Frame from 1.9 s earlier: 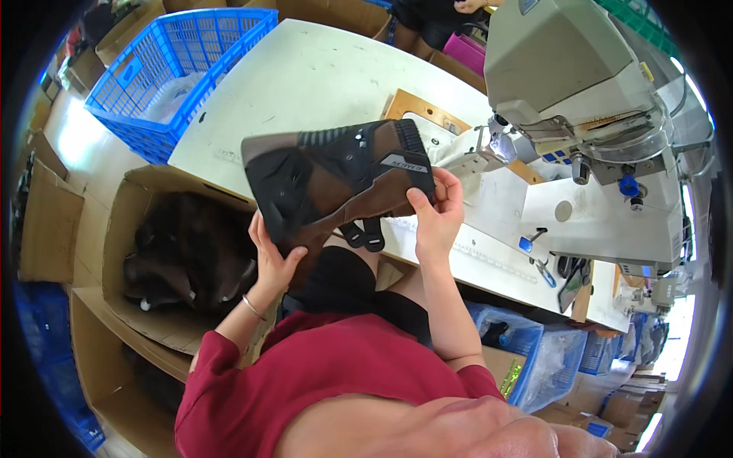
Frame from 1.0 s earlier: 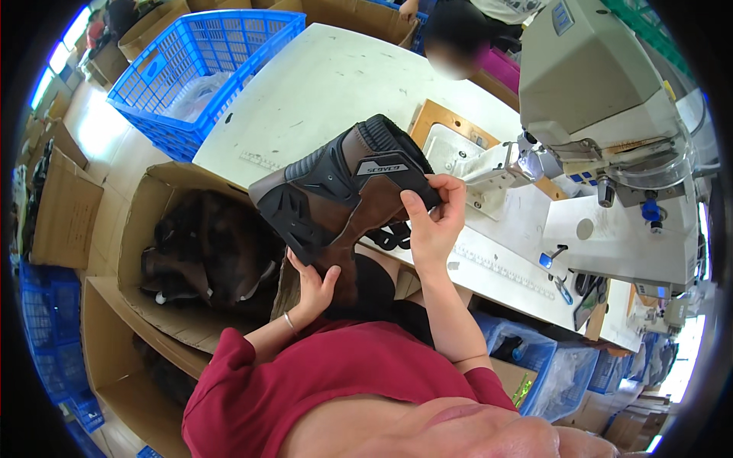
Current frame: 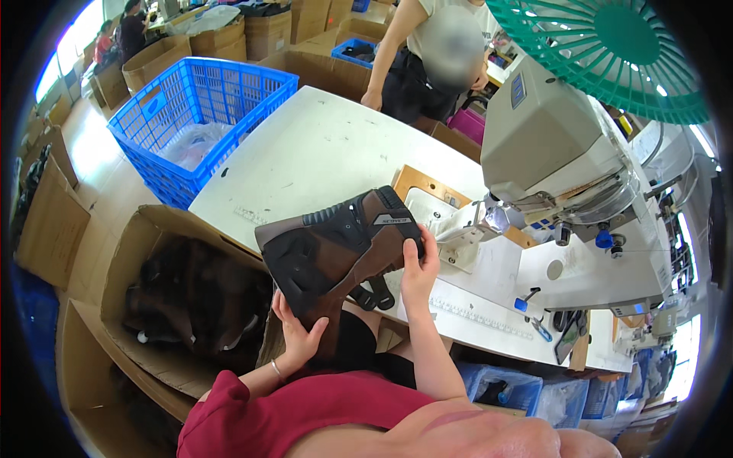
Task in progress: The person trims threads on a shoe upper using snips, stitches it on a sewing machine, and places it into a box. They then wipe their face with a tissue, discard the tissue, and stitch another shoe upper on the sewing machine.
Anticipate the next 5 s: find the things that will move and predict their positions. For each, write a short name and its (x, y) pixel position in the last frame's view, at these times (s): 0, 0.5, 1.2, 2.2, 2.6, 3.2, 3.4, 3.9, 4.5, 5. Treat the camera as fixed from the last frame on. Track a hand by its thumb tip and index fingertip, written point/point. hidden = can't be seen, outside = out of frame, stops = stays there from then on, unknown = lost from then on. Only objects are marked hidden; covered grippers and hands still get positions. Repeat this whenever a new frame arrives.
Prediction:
brown and black boot upper: (332, 252) (351, 257) (414, 291) (445, 296) (441, 295) (439, 296) (437, 295) (435, 291) (436, 287) (438, 286)
blue-handled thread snips: (541, 329) (541, 329) (541, 329) (541, 329) (541, 329) (541, 329) (538, 327) (463, 325) (449, 313) (451, 316)
left hand: (323, 318)/(280, 289) (318, 311)/(289, 263) (370, 283)/(383, 272) (402, 305)/(413, 287) (402, 319)/(411, 294) (399, 284)/(408, 284) (416, 291)/(416, 287) (415, 297)/(413, 284) (416, 304)/(413, 287) (416, 305)/(413, 288)
right hand: (408, 239)/(417, 225) (429, 259)/(430, 257) (476, 327)/(469, 326) (451, 307)/(458, 303) (450, 304)/(456, 302) (540, 337)/(549, 329) (536, 333)/(543, 328) (453, 330)/(461, 324) (439, 318)/(448, 313) (442, 320)/(451, 316)

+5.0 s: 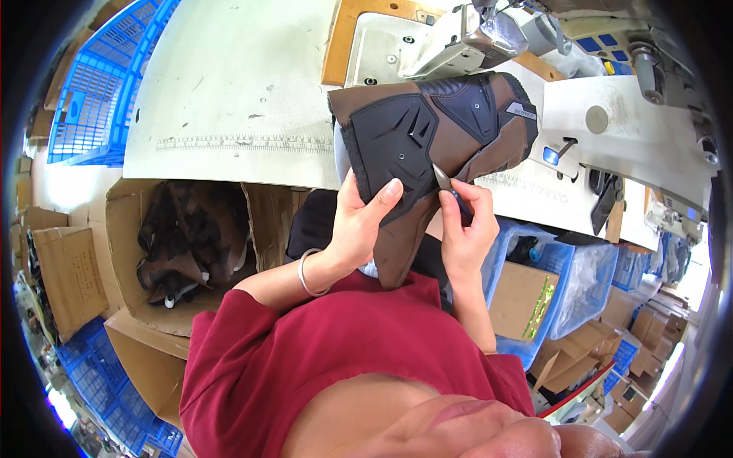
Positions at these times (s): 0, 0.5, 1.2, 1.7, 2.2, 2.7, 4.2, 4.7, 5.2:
brown and black boot upper: (426, 147) (427, 147) (408, 153) (398, 155) (389, 160) (383, 158) (393, 165) (401, 178) (370, 179)
blue-handled thread snips: (452, 192) (453, 197) (564, 178) (563, 189) stops
left hand: (397, 182)/(390, 155) (397, 185)/(393, 159) (333, 184)/(349, 156) (317, 188)/(335, 166) (316, 198)/(345, 168) (328, 196)/(334, 174) (338, 190)/(343, 172) (347, 188)/(353, 178) (440, 126)/(469, 99)
right hand: (443, 193)/(455, 185) (443, 197)/(454, 188) (558, 184)/(570, 174) (543, 217)/(562, 179) (449, 187)/(497, 169) (473, 130)/(501, 81) (481, 151)/(506, 116) (495, 184)/(522, 188) (451, 159)/(471, 159)

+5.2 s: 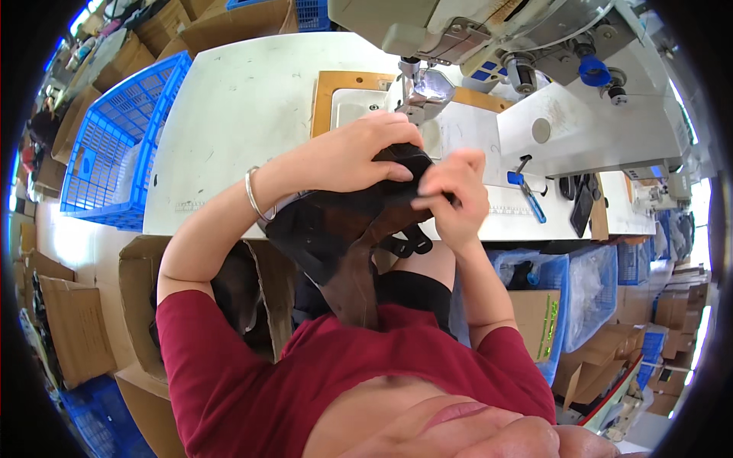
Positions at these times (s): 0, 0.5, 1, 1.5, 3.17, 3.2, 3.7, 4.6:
brown and black boot upper: (353, 220) (348, 230) (358, 231) (357, 228) (432, 200) (430, 201) (430, 201) (428, 215)
left hand: (399, 170)/(418, 144) (391, 174)/(395, 139) (392, 175)/(414, 151) (401, 193)/(424, 153) (540, 409)/(536, 385) (540, 406)/(537, 383) (508, 419)/(510, 402) (360, 224)/(370, 220)
right hand: (414, 194)/(426, 190) (420, 223)/(430, 213) (434, 184)/(440, 189) (437, 178)/(444, 185) (510, 212)/(500, 207) (510, 213)/(500, 207) (512, 214)/(501, 209) (518, 209)/(505, 206)

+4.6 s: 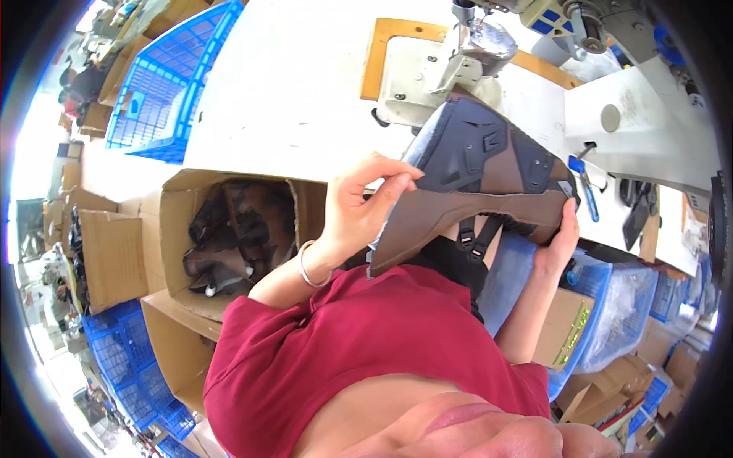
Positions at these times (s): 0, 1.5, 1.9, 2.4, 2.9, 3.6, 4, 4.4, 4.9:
brown and black boot upper: (475, 183) (496, 192) (562, 161) (495, 80) (480, 72) stops
left hand: (399, 179)/(410, 176) (457, 174)/(464, 165) (537, 124)/(540, 124) (454, 44)/(471, 60) (426, 32)/(441, 48) (414, 41)/(430, 54) (428, 55)/(435, 53) (426, 55)/(437, 46) (427, 54)/(436, 47)

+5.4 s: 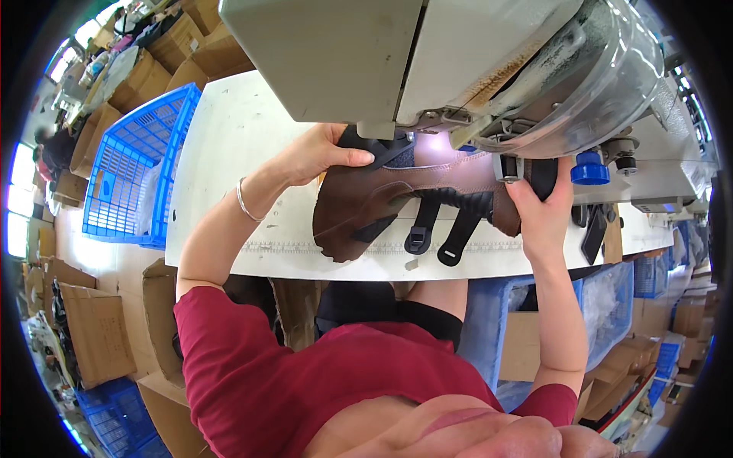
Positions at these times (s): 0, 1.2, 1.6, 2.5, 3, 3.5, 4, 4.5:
brown and black boot upper: (421, 169) (414, 166) (404, 175) (419, 177) (415, 181) (410, 174) (417, 174) (421, 169)
left hand: (371, 156)/(381, 140) (371, 150)/(375, 146) (376, 161)/(380, 158) (374, 165)/(389, 170) (392, 172)/(391, 174) (394, 171)/(396, 171) (396, 162)/(400, 161) (398, 150)/(400, 160)
right hand: (509, 174)/(531, 155) (512, 138)/(519, 140) (484, 174)/(464, 138) (460, 243)/(466, 220) (444, 146)/(445, 140) (444, 144)/(461, 131) (453, 132)/(432, 137) (453, 130)/(430, 139)

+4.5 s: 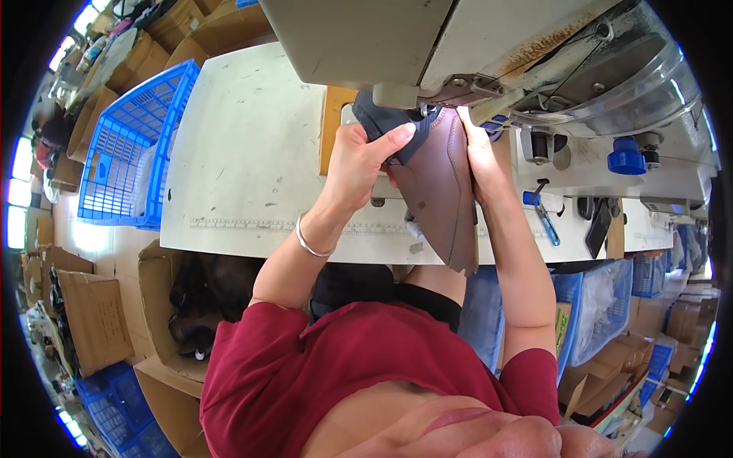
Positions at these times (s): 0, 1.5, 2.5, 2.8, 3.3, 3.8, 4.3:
brown and black boot upper: (429, 149) (432, 130) (424, 126) (424, 123) (427, 116) (425, 118) (407, 117)
left hand: (409, 127)/(410, 138) (394, 111)/(401, 109) (397, 116)/(403, 119) (399, 111)/(406, 115) (397, 103)/(398, 124) (398, 101)/(400, 122) (339, 100)/(339, 123)
right hand: (464, 111)/(439, 119) (444, 202)/(438, 171) (478, 156)/(466, 134) (482, 149)/(469, 128) (489, 143)/(475, 123) (569, 409)/(579, 394) (574, 356)/(604, 330)

